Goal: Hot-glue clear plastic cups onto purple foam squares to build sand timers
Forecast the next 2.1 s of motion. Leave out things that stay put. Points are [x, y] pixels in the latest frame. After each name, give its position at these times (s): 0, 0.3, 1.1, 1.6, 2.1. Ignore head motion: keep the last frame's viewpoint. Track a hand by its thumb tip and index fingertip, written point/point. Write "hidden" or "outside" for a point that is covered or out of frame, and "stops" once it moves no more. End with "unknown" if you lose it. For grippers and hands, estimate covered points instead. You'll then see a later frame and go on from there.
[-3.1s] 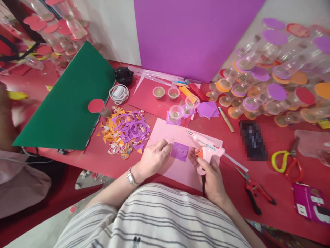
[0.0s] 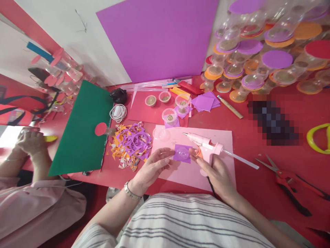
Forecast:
pink hot glue gun: [207, 149] [208, 149] [206, 146] [201, 145] [218, 143]
left hand: [170, 160]/[170, 152] [172, 159]/[172, 151] [169, 163]/[170, 153] [171, 164]/[171, 154] [177, 165]/[173, 148]
right hand: [197, 157]/[193, 152] [197, 158]/[192, 152] [196, 154]/[194, 147] [186, 155]/[190, 152] [201, 151]/[199, 147]

